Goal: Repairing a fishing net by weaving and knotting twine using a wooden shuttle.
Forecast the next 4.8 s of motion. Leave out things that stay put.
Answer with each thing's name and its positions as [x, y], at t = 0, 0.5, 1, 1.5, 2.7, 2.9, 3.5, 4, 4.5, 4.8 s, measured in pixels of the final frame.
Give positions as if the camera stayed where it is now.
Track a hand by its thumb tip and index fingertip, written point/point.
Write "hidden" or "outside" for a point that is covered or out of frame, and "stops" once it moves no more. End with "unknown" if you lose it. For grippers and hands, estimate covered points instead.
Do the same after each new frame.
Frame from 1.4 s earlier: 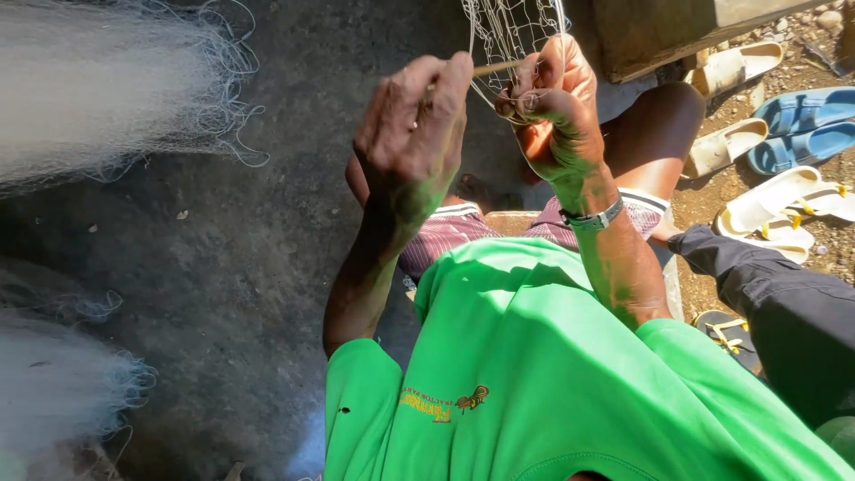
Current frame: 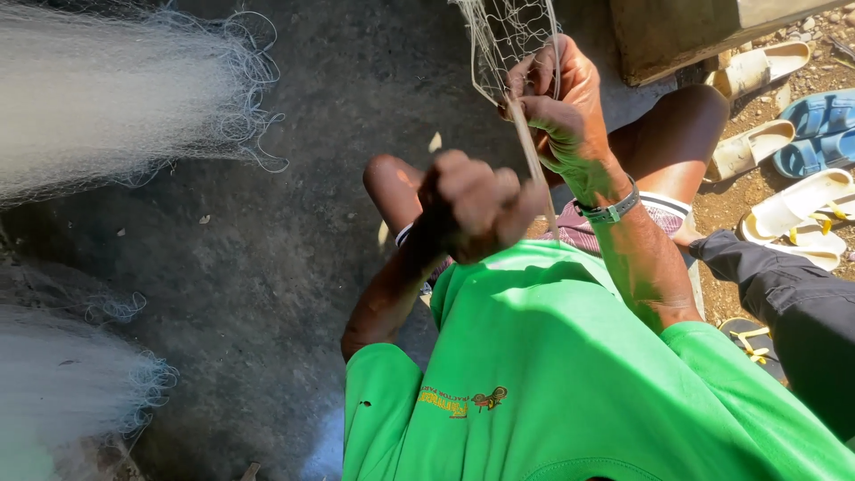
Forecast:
wooden netting shuttle: [534, 166] [469, 189] [493, 175] [531, 266] [461, 74] [465, 71] [454, 110] [451, 175] [465, 234] [462, 269]
white fishing net with edge cord: [514, 40] [510, 62] [522, 33] [529, 19] [536, 19] [541, 15] [511, 13] [569, 10] [563, 20] [564, 22]
left hand: [530, 180]/[537, 178] [459, 191]/[464, 189] [483, 170]/[502, 169] [533, 278]/[547, 274] [462, 75]/[488, 61] [491, 71]/[500, 83] [476, 106]/[482, 113] [431, 163]/[476, 160] [471, 233]/[487, 226] [497, 262]/[495, 256]
right hand: [512, 114]/[549, 89] [508, 128]/[544, 106] [516, 106]/[557, 94] [518, 77]/[556, 79] [556, 89]/[562, 79] [554, 83]/[573, 74] [559, 77]/[578, 64] [578, 65]/[596, 55] [571, 76]/[594, 64] [568, 78]/[596, 64]

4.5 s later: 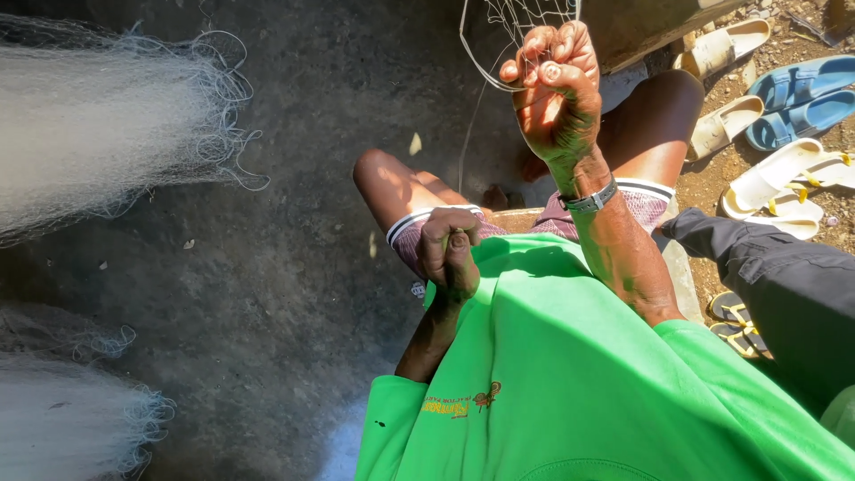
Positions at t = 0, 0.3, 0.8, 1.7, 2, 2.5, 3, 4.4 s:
wooden netting shuttle: [452, 240] [451, 276] [516, 242] [491, 122] [474, 122] [464, 125] [471, 122] [510, 130]
white fishing net with edge cord: [526, 21] [527, 24] [533, 34] [523, 44] [510, 49] [491, 56] [503, 56] [476, 41]
left hand: [457, 238]/[473, 230] [485, 265]/[482, 260] [534, 250]/[547, 235] [479, 129]/[487, 113] [465, 131]/[474, 115] [457, 131]/[465, 116] [464, 129]/[472, 113] [516, 121]/[515, 122]
right hand: [540, 75]/[561, 61] [537, 77]/[562, 61] [524, 105]/[568, 88] [538, 83]/[558, 84] [527, 84]/[544, 85] [522, 89]/[530, 93] [536, 86]/[541, 95] [497, 90]/[521, 94]

